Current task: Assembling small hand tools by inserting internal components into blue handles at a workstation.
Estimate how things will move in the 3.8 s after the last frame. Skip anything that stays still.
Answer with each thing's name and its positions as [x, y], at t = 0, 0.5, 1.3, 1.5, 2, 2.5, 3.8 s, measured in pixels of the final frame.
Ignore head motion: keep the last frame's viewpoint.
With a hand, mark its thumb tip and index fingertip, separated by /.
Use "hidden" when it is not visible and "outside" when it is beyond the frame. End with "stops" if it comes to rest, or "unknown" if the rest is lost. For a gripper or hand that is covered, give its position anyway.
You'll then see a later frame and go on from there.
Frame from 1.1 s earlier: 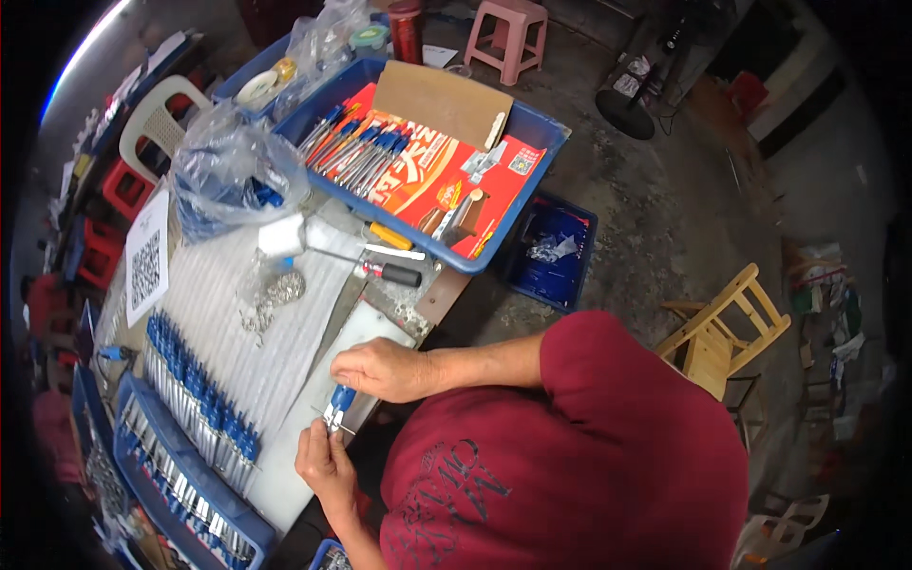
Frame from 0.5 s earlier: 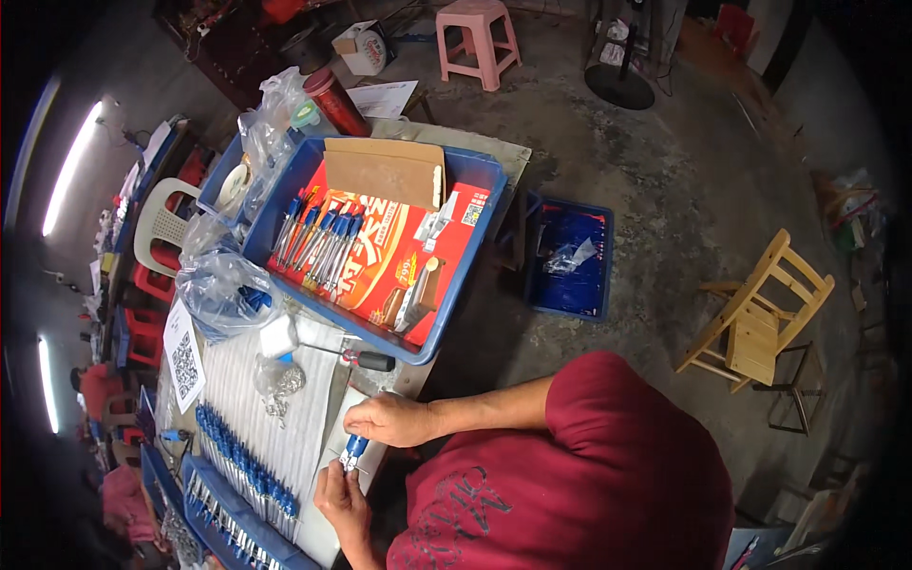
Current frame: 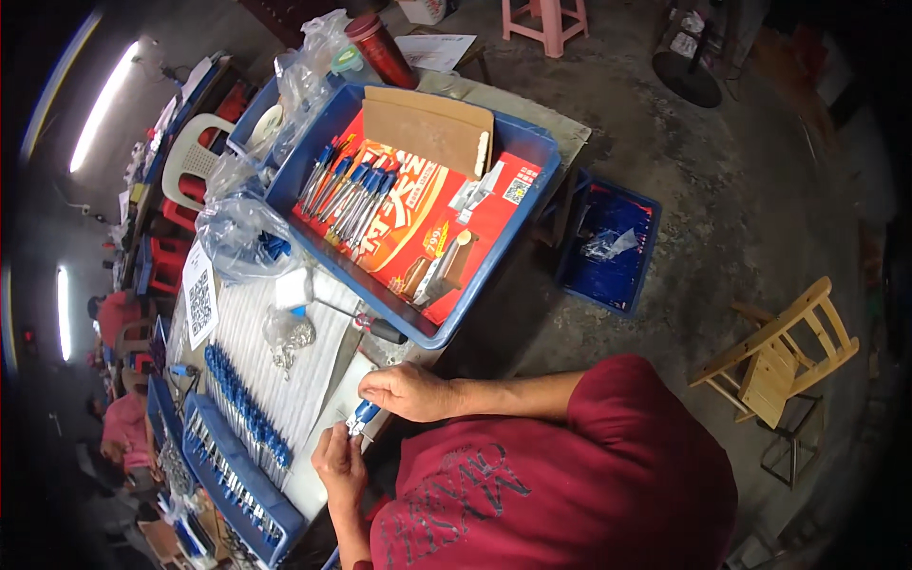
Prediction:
blue-handled metal compass tool: [363, 416] [361, 414] [366, 413] [366, 411] [361, 415] [359, 411] [312, 476]
left hand: [353, 439]/[347, 429] [355, 438]/[345, 425] [358, 435]/[348, 424] [359, 434]/[350, 423] [357, 437]/[349, 426] [354, 434]/[345, 424] [318, 496]/[316, 495]
right hand: [365, 395]/[365, 394] [374, 414]/[366, 397] [376, 412]/[367, 394] [380, 411]/[369, 394] [375, 416]/[371, 402] [370, 418]/[354, 391] [401, 528]/[398, 523]

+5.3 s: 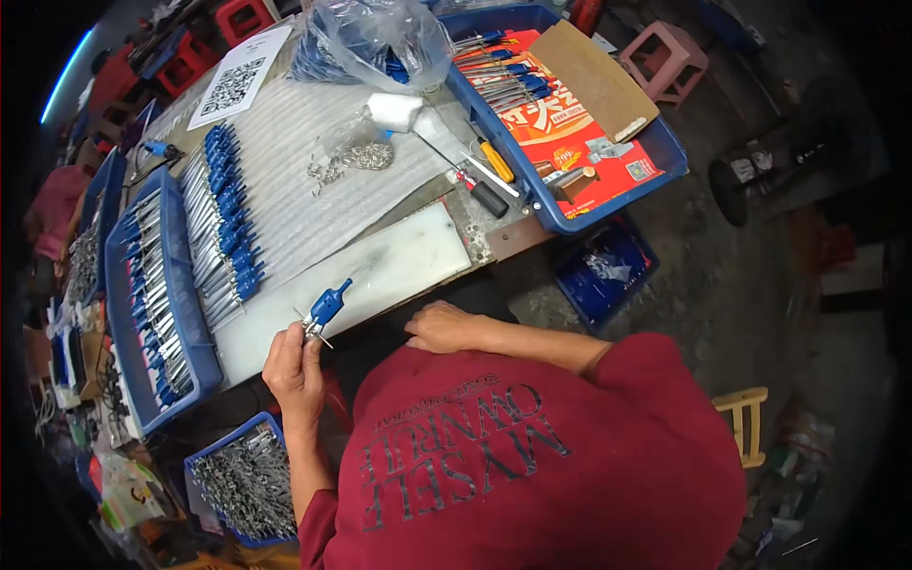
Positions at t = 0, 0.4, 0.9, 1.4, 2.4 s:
blue-handled metal compass tool: [325, 309] [317, 300] [337, 251] [414, 123] [535, 70]
left hand: [311, 338]/[300, 322] [297, 325]/[290, 307] [317, 273]/[313, 253] [396, 129]/[392, 106] [525, 66]/[513, 49]
right hand: [413, 348]/[418, 336] [485, 328]/[478, 302] [524, 310]/[535, 288] [533, 306]/[538, 289] [644, 116]/[646, 107]

